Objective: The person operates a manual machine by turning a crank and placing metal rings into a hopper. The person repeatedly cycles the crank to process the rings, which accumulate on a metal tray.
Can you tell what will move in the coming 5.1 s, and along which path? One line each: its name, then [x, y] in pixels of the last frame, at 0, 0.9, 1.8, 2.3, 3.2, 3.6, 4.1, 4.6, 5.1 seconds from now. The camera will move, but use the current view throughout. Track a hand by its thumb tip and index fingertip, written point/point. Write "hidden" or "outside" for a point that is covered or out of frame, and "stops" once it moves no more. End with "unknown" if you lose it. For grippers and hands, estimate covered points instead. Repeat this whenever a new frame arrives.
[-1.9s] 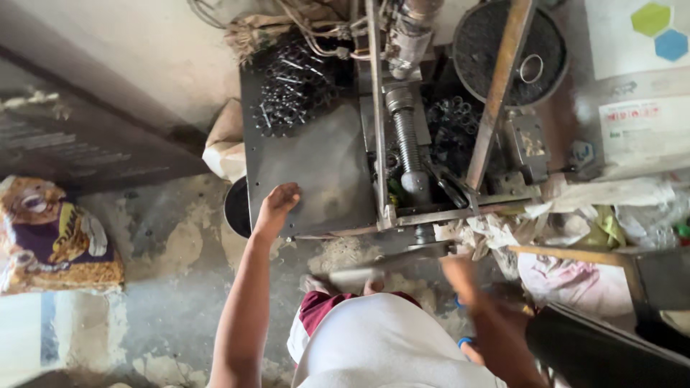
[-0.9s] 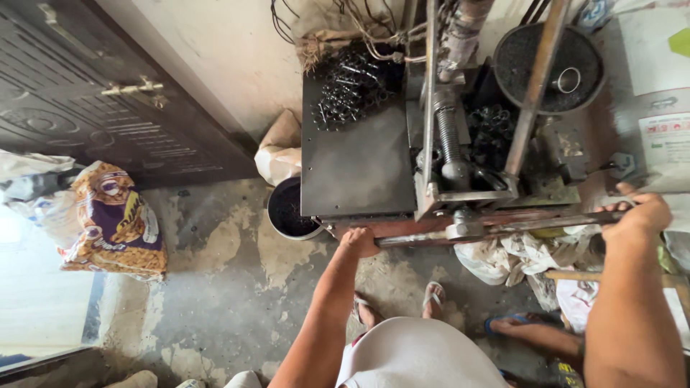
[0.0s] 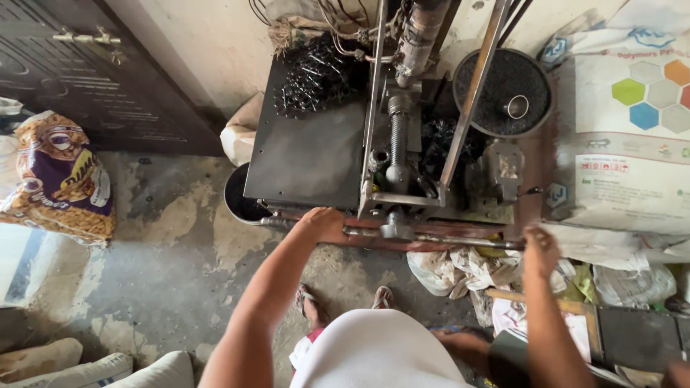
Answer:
switch lever with black knob: [534, 191] [516, 148] [520, 144] [522, 144] [523, 144] [524, 146] [529, 142] [516, 163] [520, 203]
left hand: [347, 245]/[341, 231] [339, 251]/[323, 248] [341, 242]/[331, 236] [339, 239]/[326, 235] [339, 239]/[329, 236] [340, 240]/[332, 234] [337, 239]/[330, 236] [334, 237]/[330, 231] [335, 235]/[331, 229]
right hand: [529, 223]/[534, 221] [511, 147]/[518, 140] [519, 137]/[516, 135] [520, 136]/[517, 134] [521, 136]/[518, 135] [523, 139]/[519, 137] [533, 137]/[527, 133] [509, 165]/[518, 163] [526, 193]/[521, 190]

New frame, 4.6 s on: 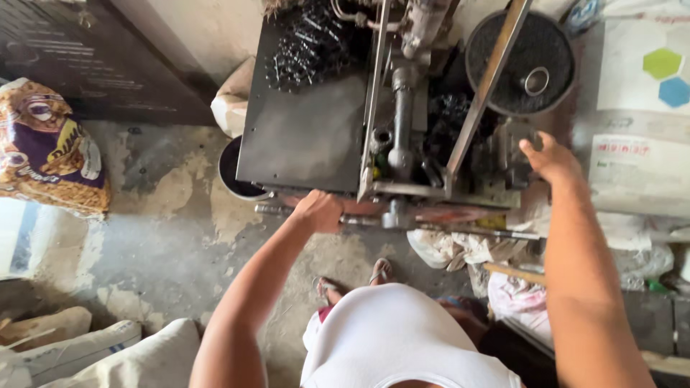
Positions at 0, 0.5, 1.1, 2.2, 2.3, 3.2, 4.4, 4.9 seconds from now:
small steel cup: [535, 81] [535, 81] [535, 81] [535, 81] [535, 81] [515, 63] hidden hidden
switch lever with black knob: [534, 144] [532, 189] [537, 189] [550, 174] [554, 157] hidden [556, 161] [556, 161]
left hand: [335, 223]/[331, 216] [336, 222]/[332, 215] [312, 215]/[318, 205] [317, 210]/[316, 202] [322, 206]/[316, 202] [324, 212]/[316, 207] [319, 207]/[317, 202] [317, 208]/[315, 202]
right hand: [525, 146]/[534, 143] [541, 177]/[535, 172] [551, 178]/[537, 178] [562, 170]/[551, 174] [556, 152]/[553, 161] [528, 56]/[518, 64] unknown

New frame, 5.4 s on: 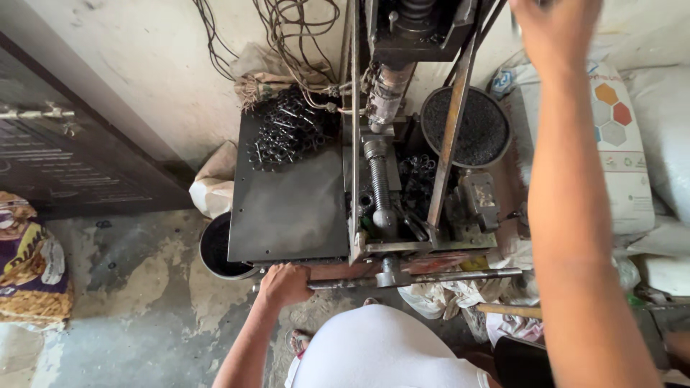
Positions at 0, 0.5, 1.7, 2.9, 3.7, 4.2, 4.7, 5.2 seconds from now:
long steel crank handle: [392, 279] [397, 281] [398, 284] [403, 284] [411, 288] [397, 285] [409, 288] [397, 288]
small steel cup: [520, 15] [480, 143] stops
switch lever with black knob: [513, 216] [508, 196] [504, 187] [519, 239] [525, 221] stops
left hand: [307, 290]/[305, 281] [310, 293]/[310, 285] [309, 297]/[309, 290] [297, 299]/[293, 292] [307, 299]/[308, 296] [238, 263]/[241, 262] [264, 269]/[266, 266] [330, 192]/[328, 184]
right hand: [523, 19]/[544, 3] [504, 186]/[511, 186] [508, 184]/[504, 182] [526, 222]/[520, 225] unknown

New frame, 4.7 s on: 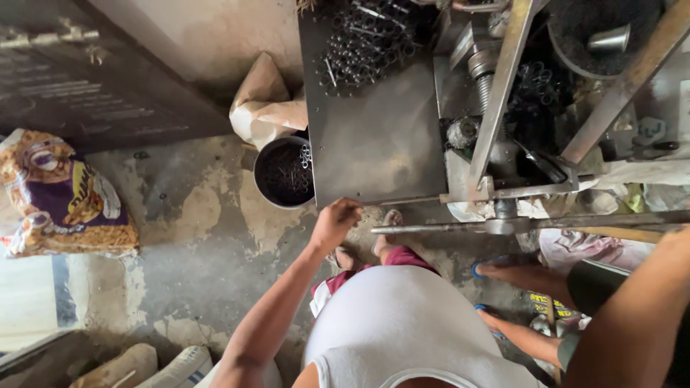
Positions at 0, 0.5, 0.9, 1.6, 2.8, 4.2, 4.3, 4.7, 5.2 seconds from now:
steel mold half with ejector plate: hidden hidden [475, 50] [407, 95] [401, 127] [380, 157] [379, 156] [351, 154] [347, 149]
flat steel mold half: hidden hidden [483, 41] [411, 81] [401, 105] stops
left hand: [357, 213]/[358, 208] [440, 124]/[435, 114] [481, 43]/[447, 16] [408, 103]/[392, 76] [418, 141]/[427, 100] [392, 177]/[408, 150] [393, 179]/[404, 153] [361, 180]/[348, 126] [347, 182]/[321, 141]
right hand: [517, 258]/[513, 251] [592, 68]/[592, 58] [519, 40]/[513, 41] [552, 27]/[547, 27] [453, 137]/[455, 122] [503, 143]/[507, 139] [505, 146]/[509, 141] [393, 156]/[393, 150] [387, 140]/[389, 138]

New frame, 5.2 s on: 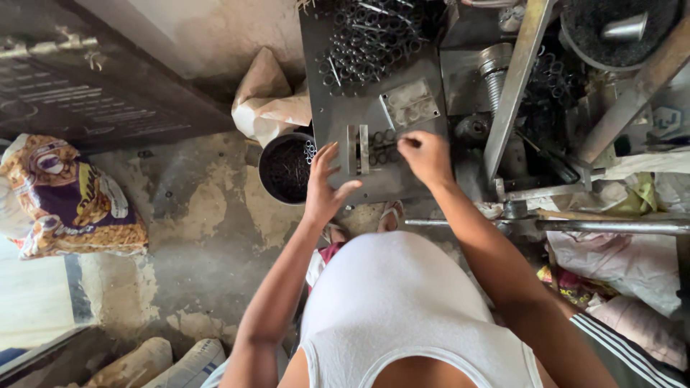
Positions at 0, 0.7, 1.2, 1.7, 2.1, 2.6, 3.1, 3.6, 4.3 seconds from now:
steel mold half with ejector plate: [358, 150] [358, 150] [365, 148] [366, 139] [383, 150] [438, 74] [446, 35] [472, 28] hidden
flat steel mold half: [411, 105] [411, 105] [410, 106] [390, 141] [396, 144] [453, 68] [460, 26] [485, 11] hidden
molded black plastic ring cluster: [386, 147] [425, 44] hidden hidden hidden hidden hidden hidden hidden
left hand: [362, 184]/[334, 143] [353, 180]/[331, 145] [377, 177]/[351, 129] [373, 171]/[358, 118] [389, 173]/[371, 137] [448, 98]/[421, 73] [464, 47]/[450, 32] [497, 39]/[477, 37] [368, 155]/[362, 142]
right hand: [399, 139]/[401, 136] [439, 41]/[441, 32] [437, 113]/[407, 82] [397, 168]/[387, 114] [399, 168]/[419, 123] [537, 150]/[552, 136] [532, 147]/[544, 142] [538, 144]/[546, 145] outside

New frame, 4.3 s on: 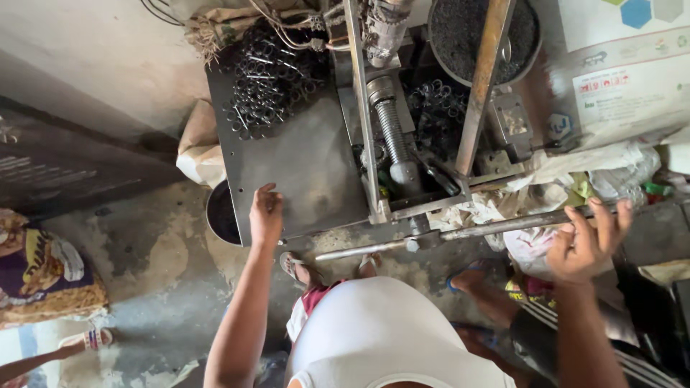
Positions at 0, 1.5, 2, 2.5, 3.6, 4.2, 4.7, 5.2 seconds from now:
switch lever with black knob: [555, 150] [555, 150] [555, 150] [540, 127] [525, 104] stops
left hand: [281, 198]/[275, 186] [332, 264]/[324, 248] [360, 278]/[356, 253] [350, 273]/[340, 263] [350, 274]/[338, 270] stops
right hand: [566, 225]/[567, 210] [556, 173]/[556, 179] [553, 184]/[552, 190] [528, 131]/[538, 114] [520, 100]/[522, 94] stops

